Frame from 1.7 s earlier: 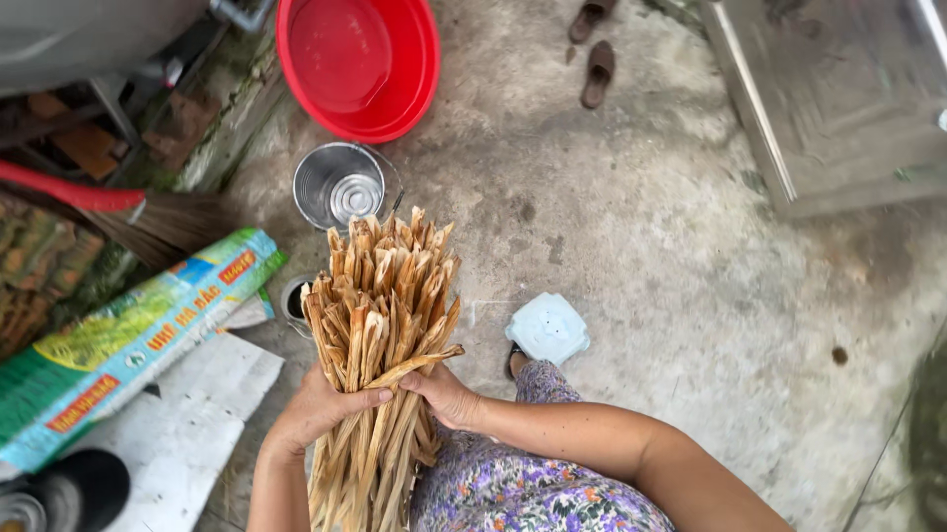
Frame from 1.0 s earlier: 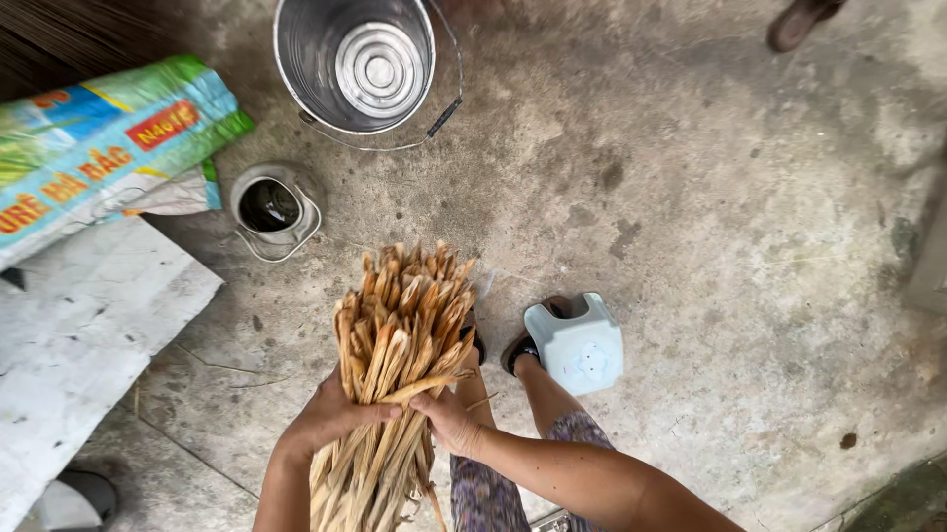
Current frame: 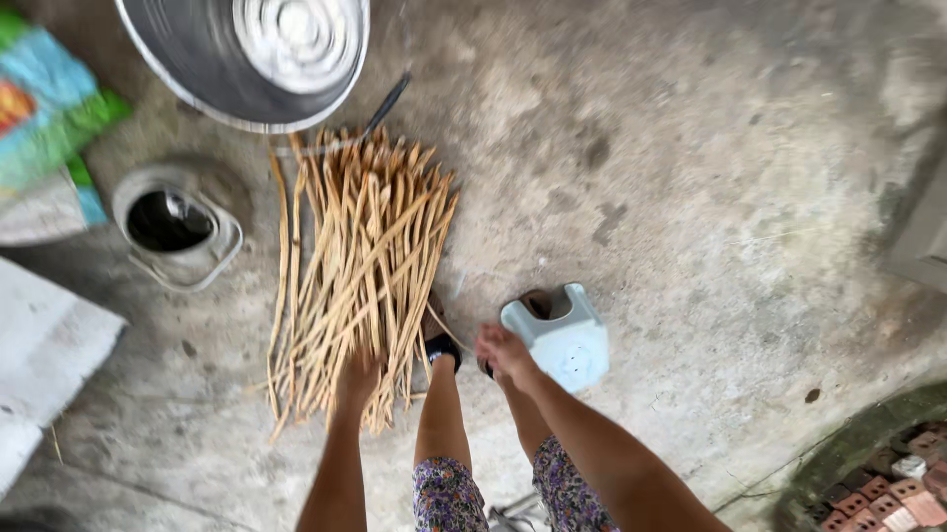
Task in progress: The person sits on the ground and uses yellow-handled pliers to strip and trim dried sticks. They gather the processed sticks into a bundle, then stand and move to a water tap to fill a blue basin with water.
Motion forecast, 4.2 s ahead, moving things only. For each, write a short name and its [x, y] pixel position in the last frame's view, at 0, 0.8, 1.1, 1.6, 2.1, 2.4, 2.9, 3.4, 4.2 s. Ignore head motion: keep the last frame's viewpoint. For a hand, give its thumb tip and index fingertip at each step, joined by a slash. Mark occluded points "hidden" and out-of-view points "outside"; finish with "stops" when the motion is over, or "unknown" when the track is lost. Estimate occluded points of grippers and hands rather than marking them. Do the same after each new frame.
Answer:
left hand: [400, 340]/[383, 303] [421, 442]/[413, 405] [418, 527]/[401, 485] outside/[319, 487] outside/[279, 483] [276, 486]/[256, 429] [651, 272]/[598, 205] outside unknown
right hand: [447, 305]/[448, 301] [603, 384]/[593, 358] [624, 398]/[616, 367] [668, 476]/[656, 451] [678, 479]/[668, 447] [684, 454]/[673, 424] outside/[919, 142] outside outside

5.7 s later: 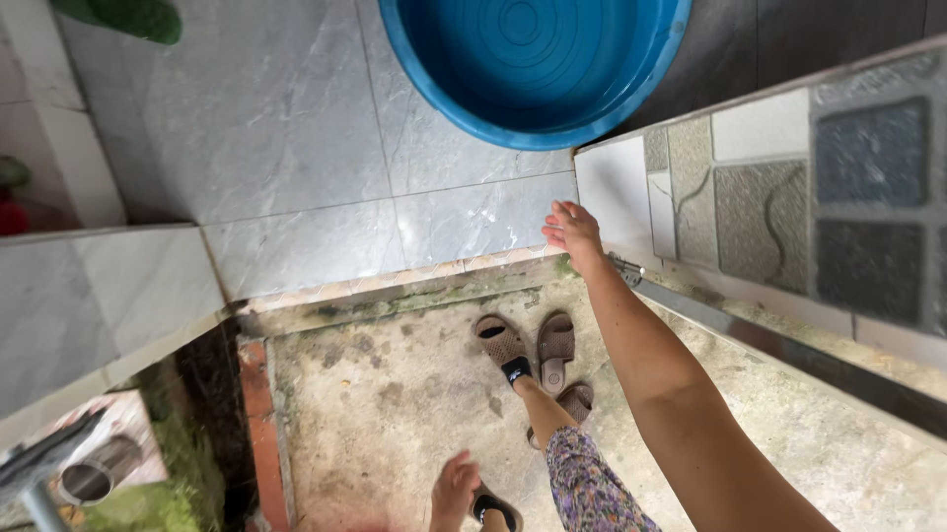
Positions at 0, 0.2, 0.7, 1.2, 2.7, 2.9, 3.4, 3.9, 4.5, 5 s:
blue plastic basin: [533, 37] [533, 37] [540, 100] [523, 81] [440, 228] [442, 223] [455, 203] [436, 264] [409, 393] [413, 442]
left hand: [485, 434]/[472, 416] [459, 307]/[448, 290] [471, 71]/[412, 52] [468, 100]/[449, 102] [403, 359]/[434, 347] [410, 364]/[438, 347] [421, 363]/[444, 345] [414, 420]/[434, 397] [415, 503]/[432, 478] outside
right hand: [535, 168]/[545, 174] [530, 101]/[544, 127] [515, 67]/[529, 77] [517, 100]/[533, 105] [523, 170]/[536, 149] [459, 90]/[473, 65] [479, 70]/[495, 67] [467, 147]/[473, 146] [410, 288]/[419, 279] [428, 402]/[438, 395]

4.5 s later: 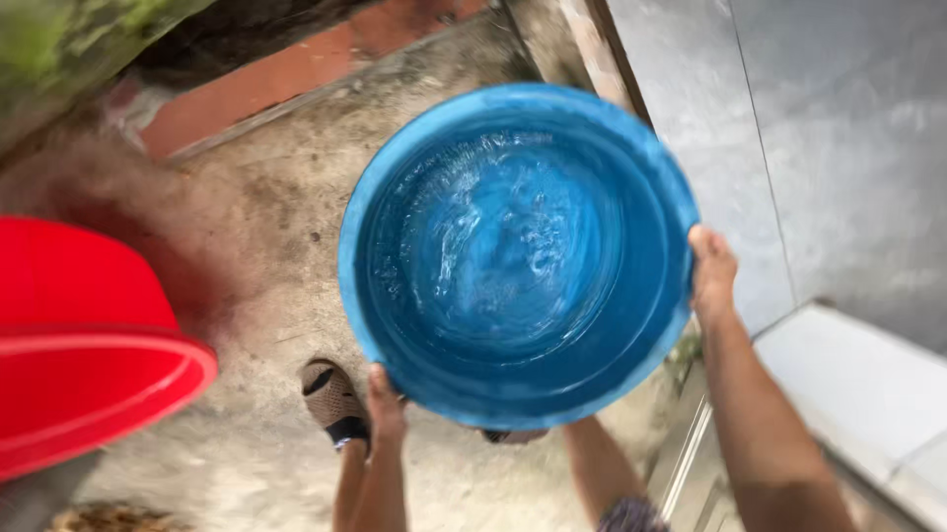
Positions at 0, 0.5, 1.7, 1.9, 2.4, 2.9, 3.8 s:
blue plastic basin: [518, 259] [430, 295] [394, 434] [394, 434] [394, 434] [429, 315] [393, 282]
red plastic basin: [81, 347] [81, 347] [127, 466] [151, 426] [727, 191] [786, 150] [786, 150]
left hand: [362, 339]/[380, 334] [221, 340]/[185, 342] outside outside [362, 494]/[342, 464] [318, 357]/[269, 339] [219, 308]/[233, 304]
right hand: [685, 205]/[678, 209] [584, 302]/[557, 301] outside/[315, 433] [359, 530]/[381, 460] [750, 369]/[754, 350] [629, 225]/[623, 216] [533, 178]/[554, 176]

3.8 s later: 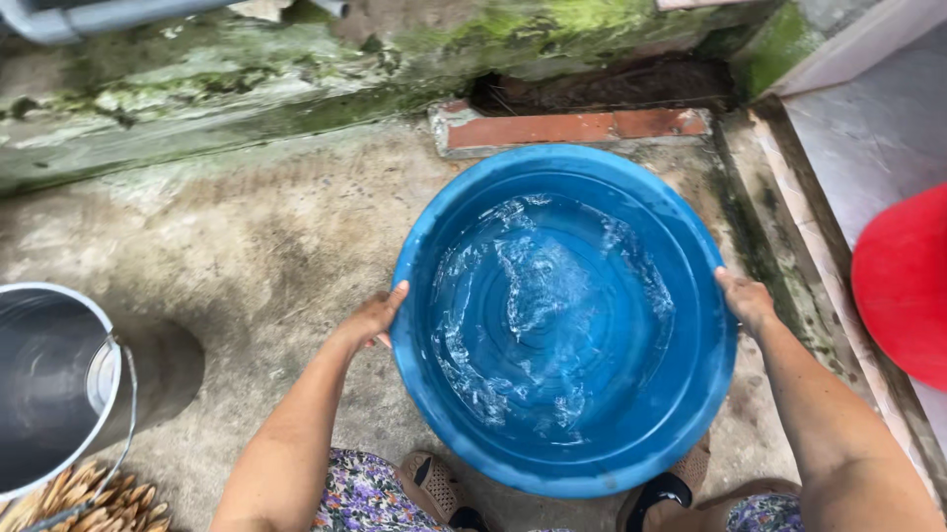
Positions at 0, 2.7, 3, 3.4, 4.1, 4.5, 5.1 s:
blue plastic basin: [564, 319] [404, 281] stops
thin dried fiber strand: hidden hidden hidden hidden hidden [500, 109] [594, 127]
left hand: [408, 282]/[396, 303] [374, 155]/[338, 65] [458, 156]/[459, 129] [456, 142]/[440, 157] [456, 158]/[453, 163] [448, 157]/[441, 165] [436, 158]/[428, 166]
right hand: [712, 264]/[721, 278] outside outside [550, 126]/[551, 121] [492, 96]/[496, 99] [502, 112]/[508, 111] [629, 144]/[636, 140]

